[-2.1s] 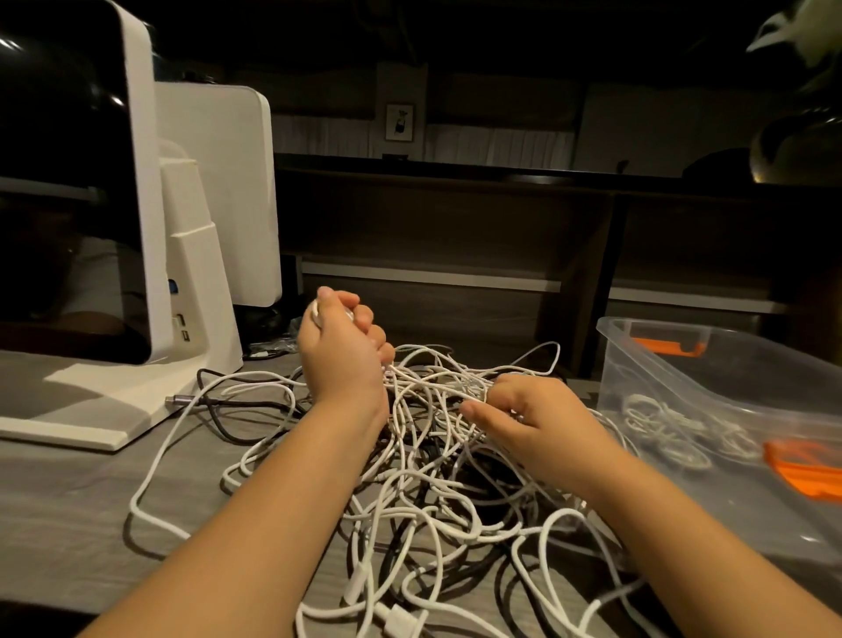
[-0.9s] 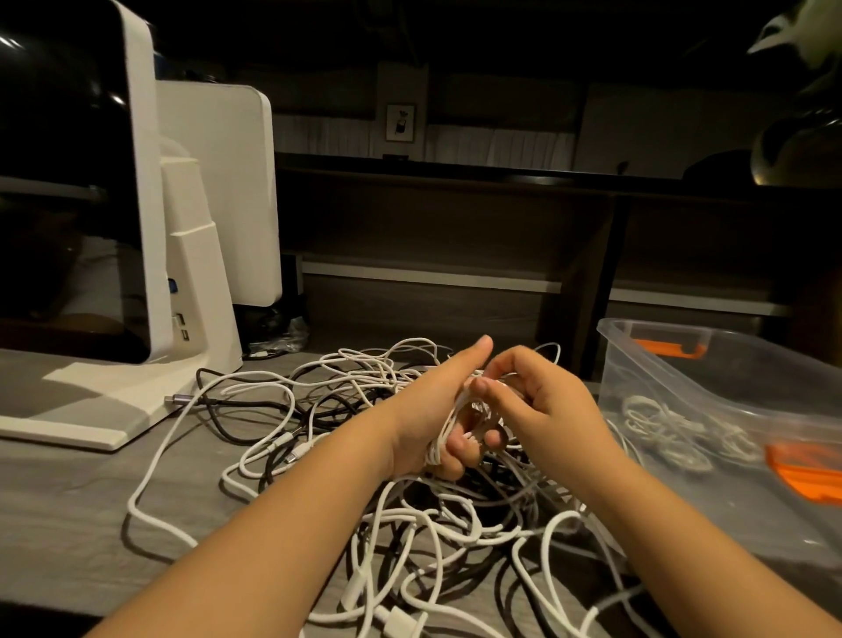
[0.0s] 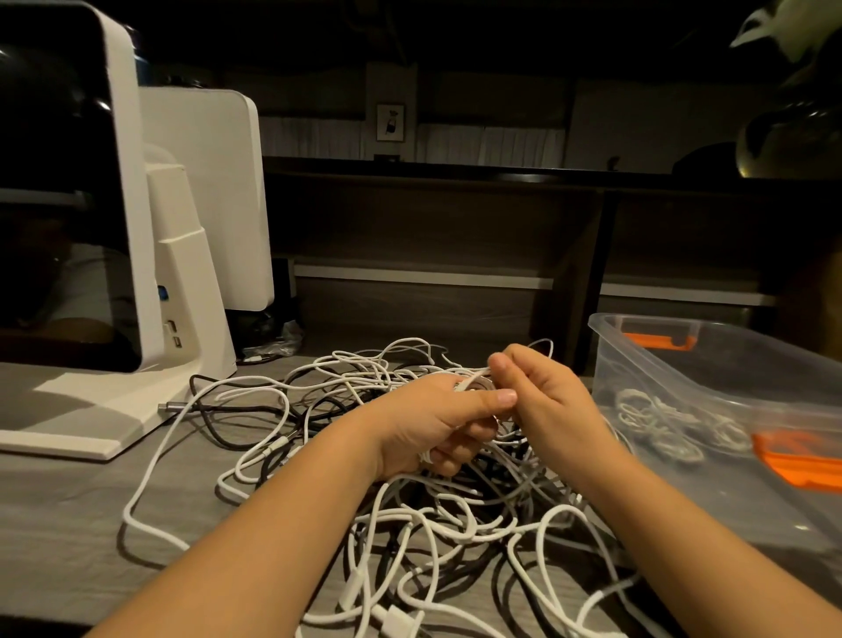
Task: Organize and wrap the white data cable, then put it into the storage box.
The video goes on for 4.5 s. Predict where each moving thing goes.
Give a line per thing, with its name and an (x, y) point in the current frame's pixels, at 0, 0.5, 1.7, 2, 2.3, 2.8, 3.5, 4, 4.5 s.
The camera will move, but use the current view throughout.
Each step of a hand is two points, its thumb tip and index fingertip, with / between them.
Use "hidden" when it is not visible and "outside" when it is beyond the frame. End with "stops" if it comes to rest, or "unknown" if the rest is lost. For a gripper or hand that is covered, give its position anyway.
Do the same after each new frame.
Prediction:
white data cable: (471, 395) (410, 338) (357, 328) (391, 327) (446, 401) (454, 421) (456, 417) (411, 335) (396, 344)
left hand: (515, 393)/(502, 418) (407, 314)/(434, 329) (328, 290)/(367, 301) (369, 287)/(403, 304) (452, 313)/(499, 385) (520, 384)/(506, 412) (521, 377)/(517, 411) (402, 294)/(433, 316) (376, 299)/(400, 306)
right hand: (485, 356)/(494, 396) (490, 361)/(491, 389) (454, 404)/(447, 412) (440, 444)/(438, 460) (459, 384)/(437, 383) (479, 389)/(477, 378) (477, 366)/(467, 380) (496, 348)/(486, 378) (433, 429)/(440, 451)

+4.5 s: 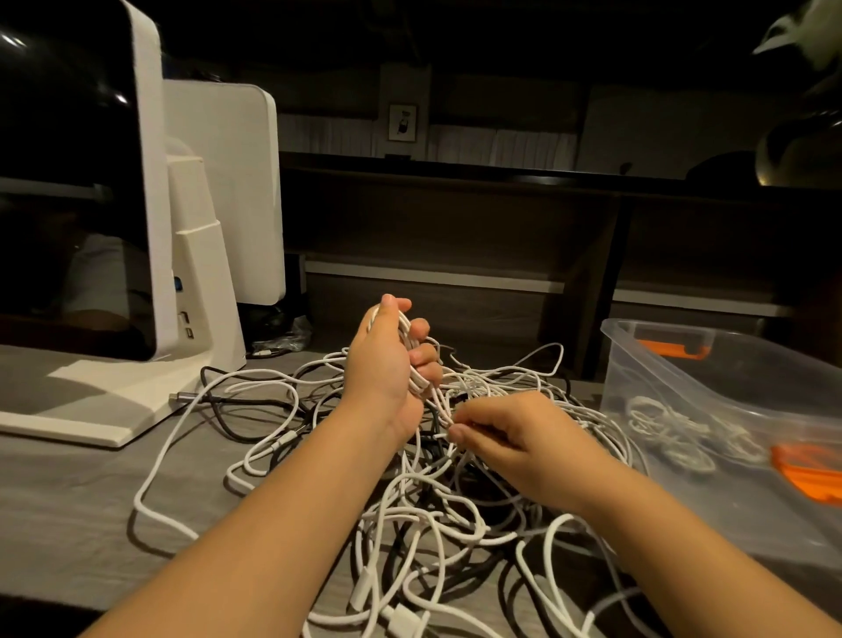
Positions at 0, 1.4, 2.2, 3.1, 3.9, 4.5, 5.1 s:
white data cable: (409, 342) (440, 348) (453, 429) (482, 403) (414, 336) (437, 355) (462, 418)
left hand: (390, 296)/(414, 304) (430, 291)/(459, 335) (535, 411)/(538, 406) (475, 441)/(516, 417) (399, 296)/(438, 314) (445, 315)/(464, 349) (497, 338)/(513, 433)
right hand: (443, 429)/(450, 451) (452, 421)/(432, 417) (484, 368)/(483, 386) (484, 373)/(496, 396) (477, 401)/(460, 425) (476, 416)/(449, 399) (479, 384)/(487, 392)

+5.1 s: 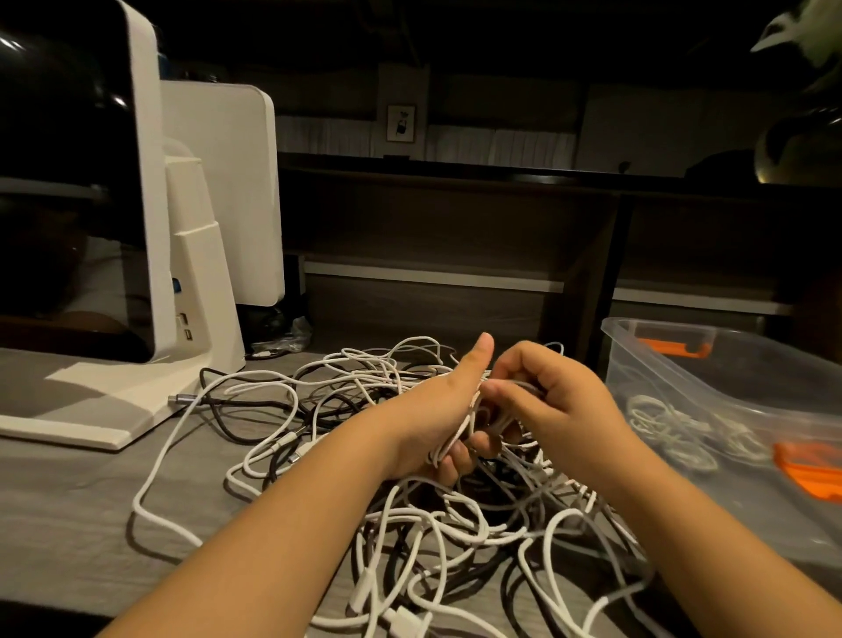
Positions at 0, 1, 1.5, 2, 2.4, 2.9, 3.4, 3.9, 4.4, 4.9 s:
white data cable: (463, 418) (504, 411) (486, 376) (462, 382) (492, 406) (512, 408) (469, 369) (479, 372) (500, 386) (498, 390)
left hand: (498, 337)/(515, 433) (498, 407)/(515, 418) (475, 355)/(490, 381) (458, 378)/(457, 373) (490, 387)/(506, 389) (533, 432)/(528, 355) (466, 334)/(471, 360) (484, 347)/(484, 376) (501, 360)/(518, 367) (503, 355)/(514, 350)
right hand: (480, 384)/(488, 393) (500, 374)/(492, 380) (489, 391)/(485, 414) (469, 410)/(467, 416) (484, 374)/(491, 398) (498, 373)/(492, 402) (478, 377)/(499, 419) (481, 380)/(490, 392) (495, 380)/(493, 375) (500, 358)/(484, 369)

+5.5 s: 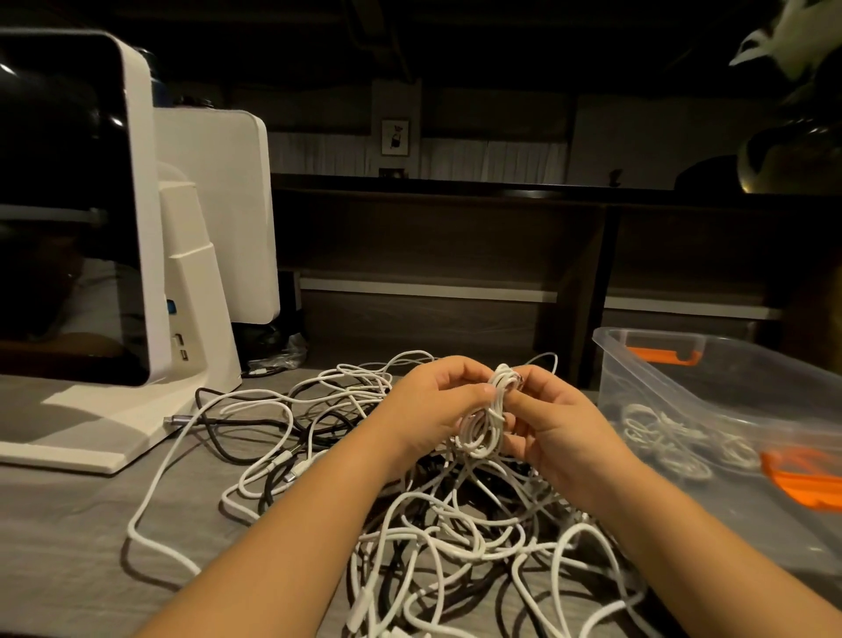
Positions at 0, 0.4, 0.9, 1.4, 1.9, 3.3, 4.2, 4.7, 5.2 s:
white data cable: (488, 414) (495, 415) (507, 376) (681, 330) (696, 343) (699, 450) stops
white data cable: hidden hidden hidden hidden hidden hidden (448, 419) (461, 391) (474, 377)
left hand: (493, 391)/(503, 389) (499, 398)/(508, 392) (504, 358)/(511, 361) (686, 304)/(686, 308) (684, 337)/(683, 341) (423, 350)/(450, 371) (437, 339)/(466, 380) (446, 332)/(494, 376) (460, 333)/(516, 358)
right hand: (488, 392)/(481, 385) (498, 390)/(489, 390) (515, 364)/(512, 355) (689, 321)/(681, 305) (699, 338)/(691, 335) (509, 446)/(487, 445) (425, 498)/(413, 488) (501, 386)/(498, 388) (484, 379)/(483, 385)

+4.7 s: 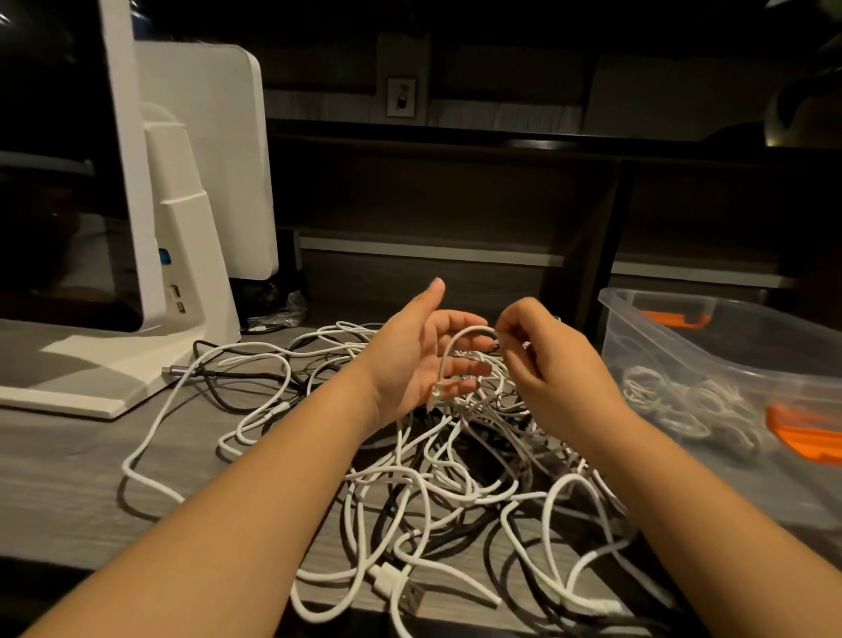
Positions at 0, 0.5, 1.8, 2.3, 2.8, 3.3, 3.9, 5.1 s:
white data cable: (458, 345) (471, 330) (457, 349) (454, 394) (499, 367) (431, 301) (383, 302) (443, 389)
left hand: (444, 284)/(492, 331) (458, 284)/(516, 311) (452, 335)/(470, 327) (483, 308)/(507, 363) (506, 351)/(501, 390) (403, 268)/(439, 273) (340, 263)/(379, 258) (492, 308)/(499, 382)
right hand: (500, 340)/(496, 341) (482, 332)/(480, 337) (450, 377)/(444, 372) (460, 367)/(467, 355) (497, 325)/(488, 363) (507, 352)/(502, 360) (460, 364)/(443, 347) (459, 359)/(463, 352)

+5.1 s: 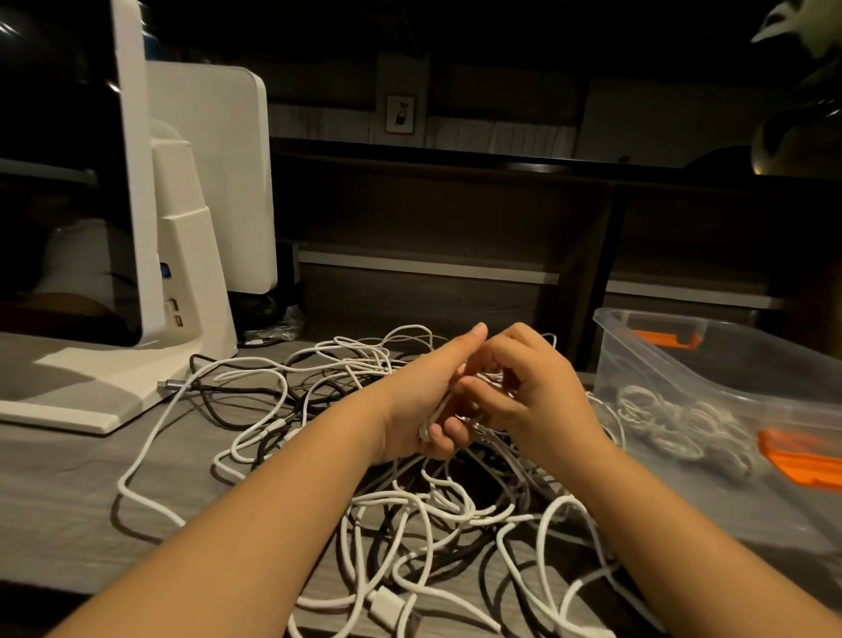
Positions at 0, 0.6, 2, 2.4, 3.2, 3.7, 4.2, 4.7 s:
white data cable: (441, 408) (475, 389) (400, 335) (374, 329) (452, 398) (439, 424) (472, 359) (411, 308)
left hand: (490, 328)/(497, 402) (503, 382)/(509, 402) (369, 293)/(398, 291) (338, 285)/(367, 284) (470, 314)/(509, 394) (520, 377)/(509, 415) (480, 339)/(491, 361) (390, 276)/(419, 277)
right hand: (457, 378)/(461, 371) (501, 338)/(482, 361) (453, 398)/(422, 370) (445, 397)/(427, 381) (447, 388)/(465, 381) (473, 369)/(462, 371) (488, 381)/(472, 375) (484, 375)/(490, 362)

